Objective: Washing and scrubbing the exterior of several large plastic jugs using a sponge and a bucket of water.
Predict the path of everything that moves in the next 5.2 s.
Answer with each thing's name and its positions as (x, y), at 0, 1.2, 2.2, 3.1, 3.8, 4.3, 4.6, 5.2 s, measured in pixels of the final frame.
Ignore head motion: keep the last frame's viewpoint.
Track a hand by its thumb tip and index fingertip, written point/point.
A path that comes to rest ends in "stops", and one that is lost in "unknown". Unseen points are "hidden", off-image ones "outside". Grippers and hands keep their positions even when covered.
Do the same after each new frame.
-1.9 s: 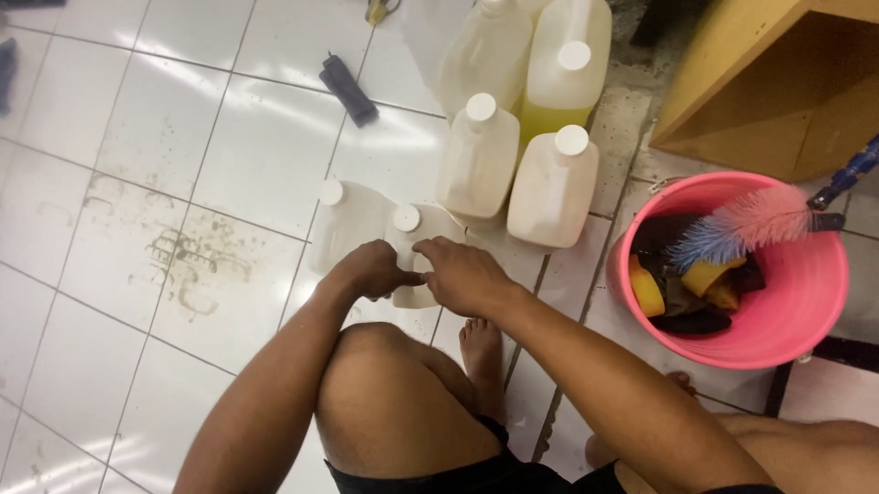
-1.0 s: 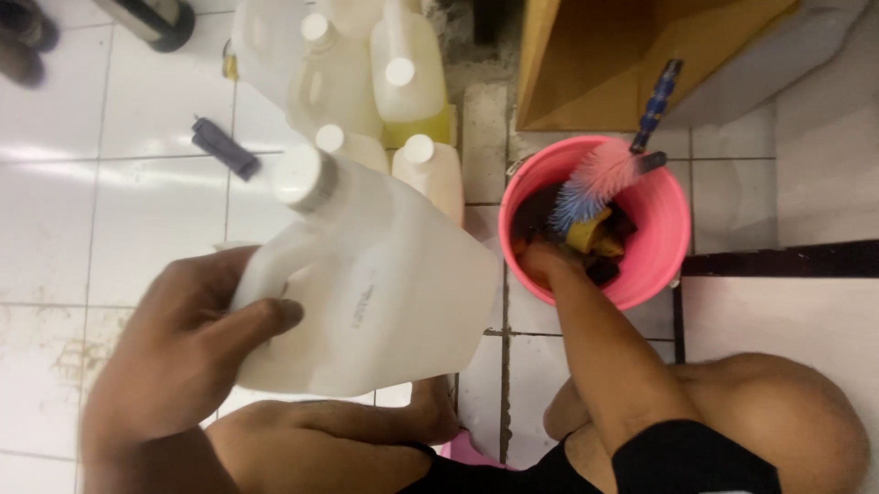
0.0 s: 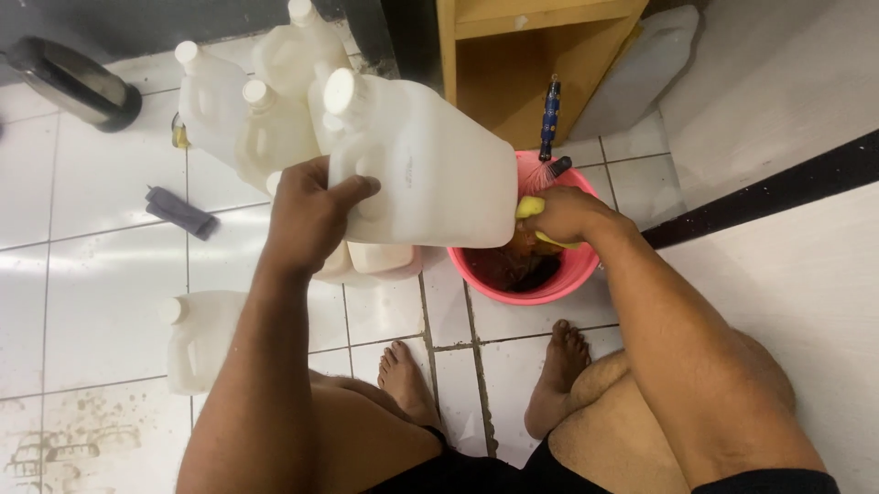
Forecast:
white plastic jug with dark label: (423, 167) (453, 225) (476, 198) (479, 220) (471, 223) (481, 211) (479, 146) (439, 157)
yellow sponge: (538, 217) (524, 199) (428, 185) (503, 144) (525, 141) (566, 120) (428, 182) (590, 127)
left hand: (362, 185)/(361, 179) (406, 198)/(396, 224) (384, 192)/(384, 255) (466, 293)/(417, 275) (440, 287)/(400, 280) (434, 283)/(411, 260) (373, 213)/(381, 237) (245, 247)/(335, 234)
right hand: (518, 233)/(527, 222) (511, 193)/(518, 198) (416, 213)/(414, 169) (491, 153)/(477, 134) (517, 150)/(503, 139) (554, 113)/(550, 108) (419, 216)/(405, 189) (571, 86)/(564, 89)

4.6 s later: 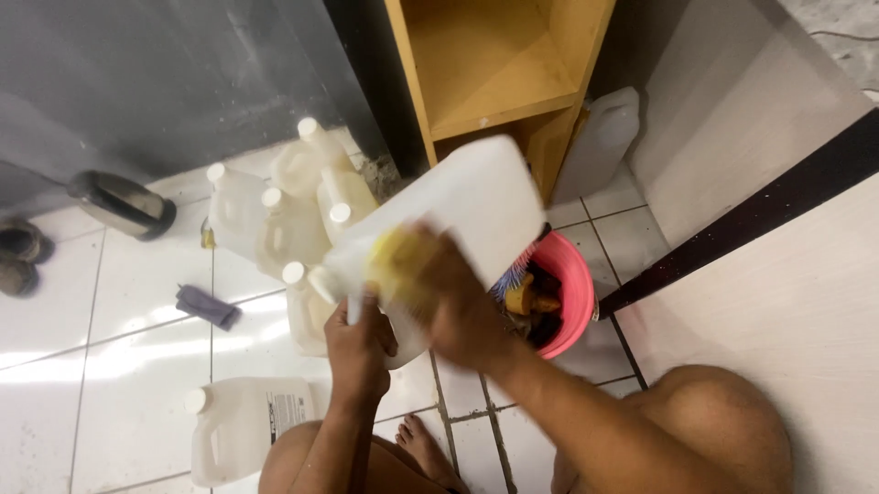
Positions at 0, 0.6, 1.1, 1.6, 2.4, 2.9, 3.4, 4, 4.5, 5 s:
white plastic jug with dark label: (453, 226) (419, 240) (454, 243) (465, 253) (469, 247) (448, 288) (441, 297) (449, 256) (415, 256) (444, 244)
yellow sponge: (398, 266) (542, 202) (570, 199) (575, 252) (387, 292) (475, 227) (480, 221) (368, 323) (497, 229) (393, 290)
left hand: (371, 291)/(378, 312) (262, 332)/(339, 313) (386, 313)/(401, 333) (358, 296)/(360, 299) (309, 248)/(366, 285) (426, 325)/(401, 342) (378, 361)/(361, 362) (364, 356)/(369, 354) (376, 295)/(373, 327) (339, 244)/(374, 260)
right hand: (404, 291)/(389, 270) (524, 170)/(521, 171) (583, 160)/(563, 163) (561, 208)/(550, 204) (380, 314)/(362, 294) (475, 235)/(462, 217) (477, 226)/(472, 206) (367, 345)/(343, 321) (498, 229)/(507, 214) (396, 312)/(387, 309)

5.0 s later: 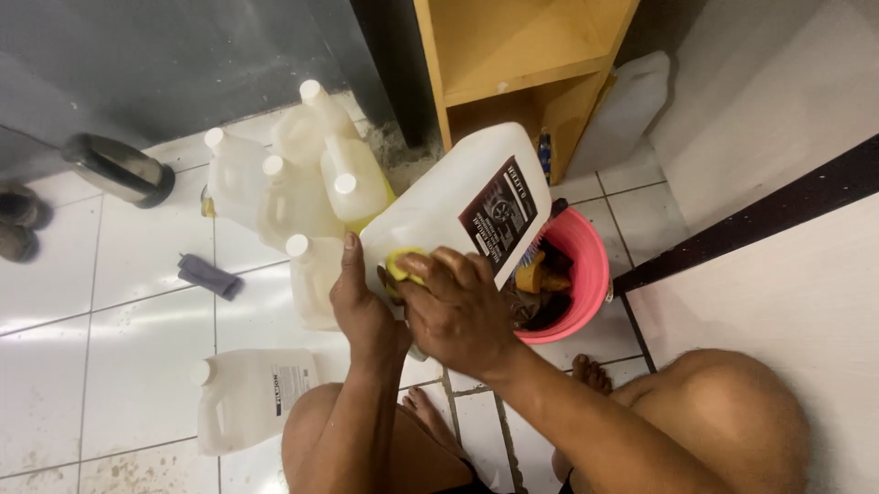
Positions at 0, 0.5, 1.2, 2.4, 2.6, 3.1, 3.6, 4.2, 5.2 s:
white plastic jug with dark label: (460, 220) (434, 215) (427, 212) (503, 255) (484, 288) (490, 292) (484, 279) (471, 246) (440, 233)
yellow sponge: (404, 268) (578, 193) (560, 236) (417, 227) (413, 230) (457, 207) (433, 229) (546, 178) (459, 236)
left hand: (347, 218)/(384, 235) (341, 274)/(336, 283) (295, 224)/(277, 219) (401, 247)/(423, 285) (459, 282)/(444, 290) (480, 267)/(459, 278) (464, 266)/(453, 279) (440, 300)/(418, 301) (406, 268)/(399, 273)
right hand: (408, 291)/(397, 288) (587, 171)/(586, 169) (550, 218)/(539, 171) (411, 268)/(408, 206) (397, 277)/(392, 228) (432, 216)/(470, 207) (415, 249)/(417, 213) (533, 162)/(528, 150) (452, 265)/(449, 215)

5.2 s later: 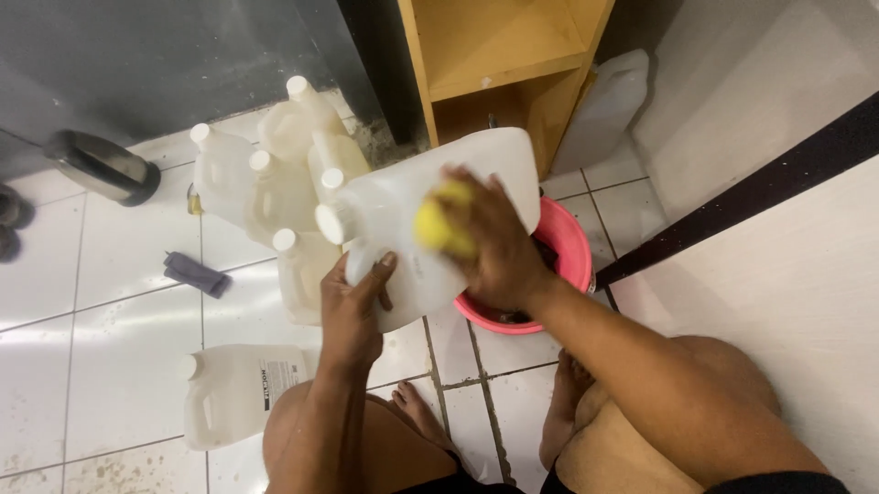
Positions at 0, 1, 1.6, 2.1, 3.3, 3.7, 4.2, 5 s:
white plastic jug with dark label: (426, 222) (411, 220) (429, 242) (550, 283) (823, 315) (769, 260) (482, 285) (448, 211)
yellow sponge: (442, 222) (538, 254) (526, 279) hidden hidden hidden hidden hidden
dark grey cloth: hidden hidden hidden hidden hidden outside (605, 188) (423, 173)
left hand: (392, 256)/(385, 262) (313, 257)/(325, 291) (338, 232)/(360, 279) (556, 288)/(502, 238) (866, 315)/(735, 234) (765, 251)/(654, 192) (400, 231)/(358, 282) (360, 211)/(376, 271)
right hand: (435, 251)/(433, 202) (501, 220)/(511, 233) (519, 246)/(528, 239) (663, 281)/(702, 222) outside outside (639, 174)/(614, 119) (414, 228)/(407, 162)

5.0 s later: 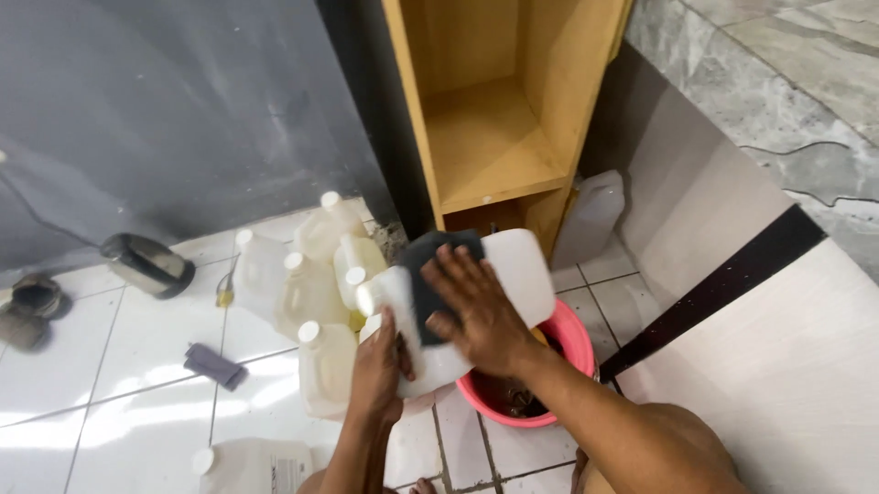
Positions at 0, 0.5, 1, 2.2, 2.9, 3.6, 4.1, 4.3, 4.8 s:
white plastic jug with dark label: (460, 305) (452, 278) (424, 287) (489, 315) (462, 311) (487, 310) (482, 334) (484, 336) (509, 337)
dark grey cloth: (439, 274) (393, 313) (523, 250) (436, 298) (560, 254) (428, 314) (480, 272) (465, 283) (446, 339)
left hand: (387, 305)/(398, 358) (344, 318)/(382, 307) (304, 330)/(356, 342) (388, 328)/(394, 356) (394, 336)/(350, 315) (372, 310)/(407, 349) (453, 380)/(436, 382) (444, 382)/(419, 387) (465, 401)/(432, 407)
right hand: (431, 319)/(426, 266) (401, 377)/(377, 334) (525, 227)/(512, 223) (427, 346)/(412, 297) (543, 253)/(546, 255) (444, 354)/(416, 314) (502, 289)/(502, 312) (502, 318)/(472, 276) (447, 337)/(436, 334)

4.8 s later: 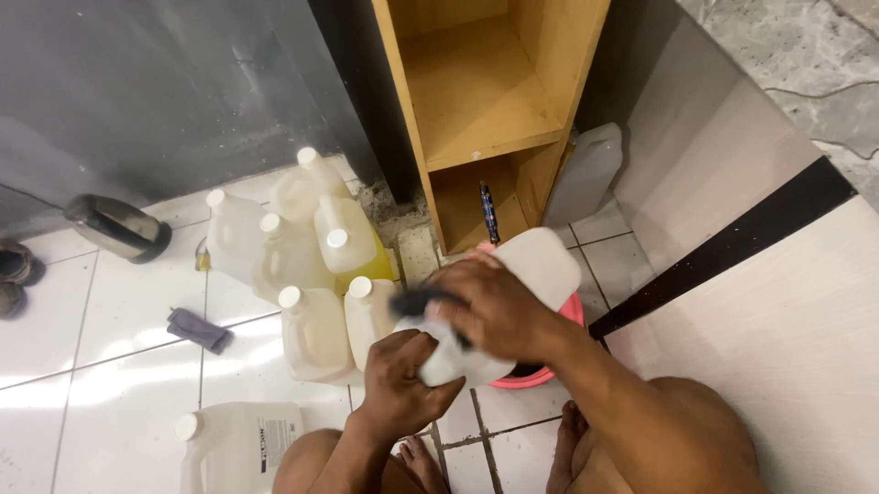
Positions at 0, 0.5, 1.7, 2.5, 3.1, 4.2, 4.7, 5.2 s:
white plastic jug with dark label: (494, 302) (454, 300) (476, 264) (587, 202) (594, 219) (592, 205) (601, 179) (600, 170)
dark grey cloth: (429, 305) (535, 202) (478, 128) stops
left hand: (448, 369)/(413, 376) (380, 320)/(376, 326) (420, 235)/(429, 250) (556, 194)/(547, 192) (537, 242)/(526, 227) (542, 261)/(541, 224) (547, 277)/(552, 231) (540, 282)/(554, 242)
right hand: (428, 304)/(418, 299) (550, 173)/(543, 181) (425, 293)/(442, 278) (556, 215)/(576, 217) (606, 193)/(610, 209) (555, 226)/(612, 202) (562, 205)/(611, 177) (560, 197)/(607, 169)

